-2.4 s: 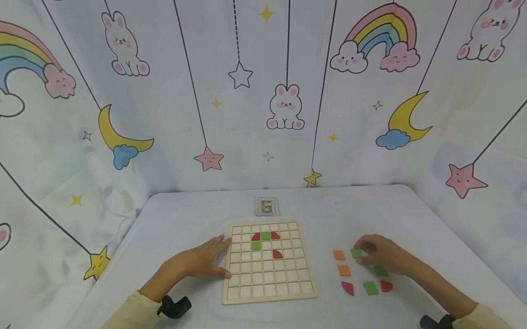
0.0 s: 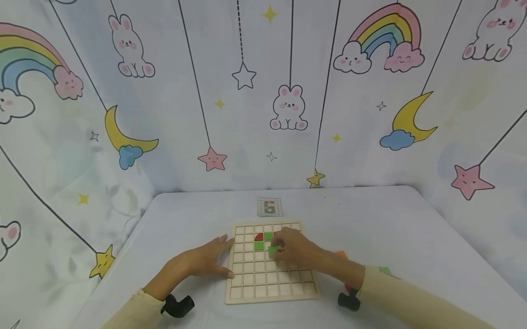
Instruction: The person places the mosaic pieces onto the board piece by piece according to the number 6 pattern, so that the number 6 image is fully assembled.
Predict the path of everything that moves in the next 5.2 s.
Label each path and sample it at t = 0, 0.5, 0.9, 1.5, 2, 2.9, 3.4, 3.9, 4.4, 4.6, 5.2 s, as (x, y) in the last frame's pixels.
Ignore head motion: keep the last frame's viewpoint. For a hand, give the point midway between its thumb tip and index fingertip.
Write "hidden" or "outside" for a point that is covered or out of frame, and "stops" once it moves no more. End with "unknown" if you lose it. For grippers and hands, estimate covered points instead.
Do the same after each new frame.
orange square mosaic tile: (341, 254) (341, 254) (341, 254) (341, 254) (341, 254) (341, 254) (342, 256) (342, 254) (326, 246) (312, 242) (270, 248)
right hand: (274, 253) (272, 256) (270, 257) (271, 258) (304, 240) (344, 255) (343, 258) (344, 257) (328, 248) (313, 245) (269, 250)

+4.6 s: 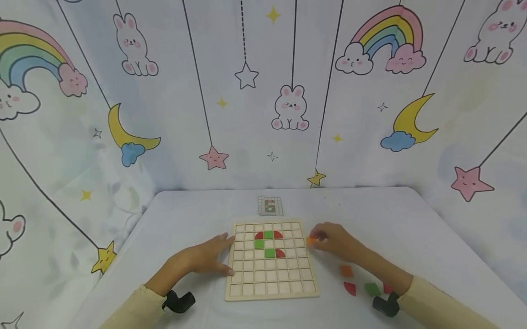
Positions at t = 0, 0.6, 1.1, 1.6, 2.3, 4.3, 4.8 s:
orange square mosaic tile: (312, 241) (270, 246) (260, 253) stops
right hand: (313, 244) (269, 248) (261, 257) (260, 257) (263, 256) (386, 272) (387, 269)

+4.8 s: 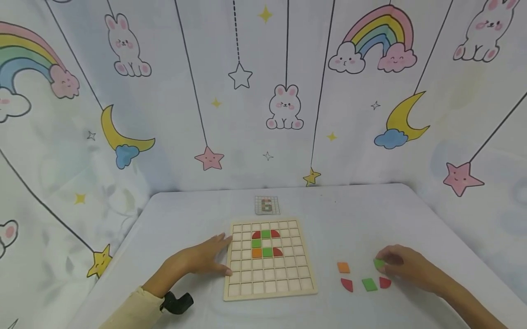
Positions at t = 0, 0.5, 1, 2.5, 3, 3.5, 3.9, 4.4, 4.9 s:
green square mosaic tile: (380, 265) (359, 254) (320, 245) (279, 262) stops
right hand: (381, 265) (359, 257) (319, 251) (279, 264) (285, 263) (317, 242) (338, 256) (344, 266) (345, 269)

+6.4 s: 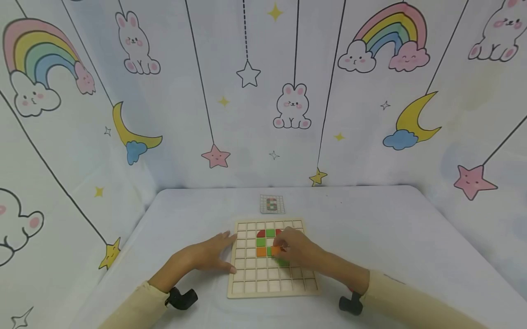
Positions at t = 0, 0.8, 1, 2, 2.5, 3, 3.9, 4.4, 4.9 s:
orange square mosaic tile: (277, 249) (260, 259) stops
red quarter-circle mosaic tile: (390, 285) (390, 285) (390, 285) (390, 285) (390, 285) (390, 285) (391, 284) (386, 277) (353, 261)
right hand: (276, 253) (261, 263) (260, 265) (273, 262) (326, 255) (378, 267) (389, 286) (384, 280) (351, 265)

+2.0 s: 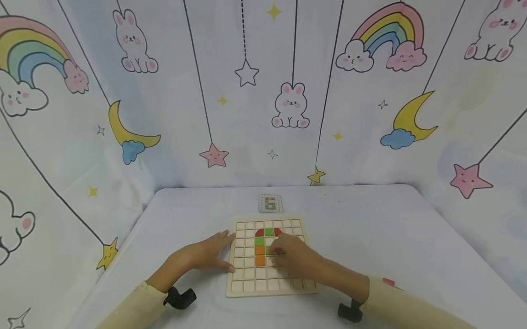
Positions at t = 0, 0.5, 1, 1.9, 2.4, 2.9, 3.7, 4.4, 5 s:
red quarter-circle mosaic tile: (389, 282) (389, 282) (389, 282) (389, 281) (384, 275) (351, 260) (291, 265) (284, 270) (282, 271)
right hand: (272, 261) (324, 254) (376, 265) (386, 284) (382, 278) (349, 264) (289, 274) (283, 276) (283, 275)

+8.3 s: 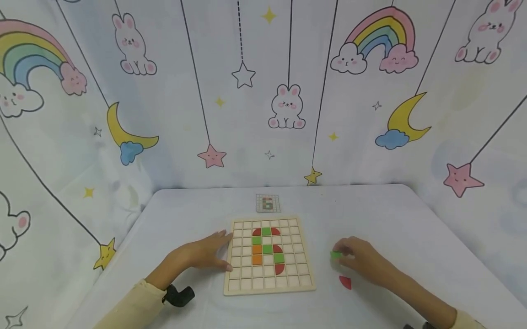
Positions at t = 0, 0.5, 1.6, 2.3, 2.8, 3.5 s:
green square mosaic tile: (336, 255) (294, 256) (267, 267) stops
right hand: (336, 260) (293, 260) (266, 272) (268, 275) (295, 260) (340, 272)

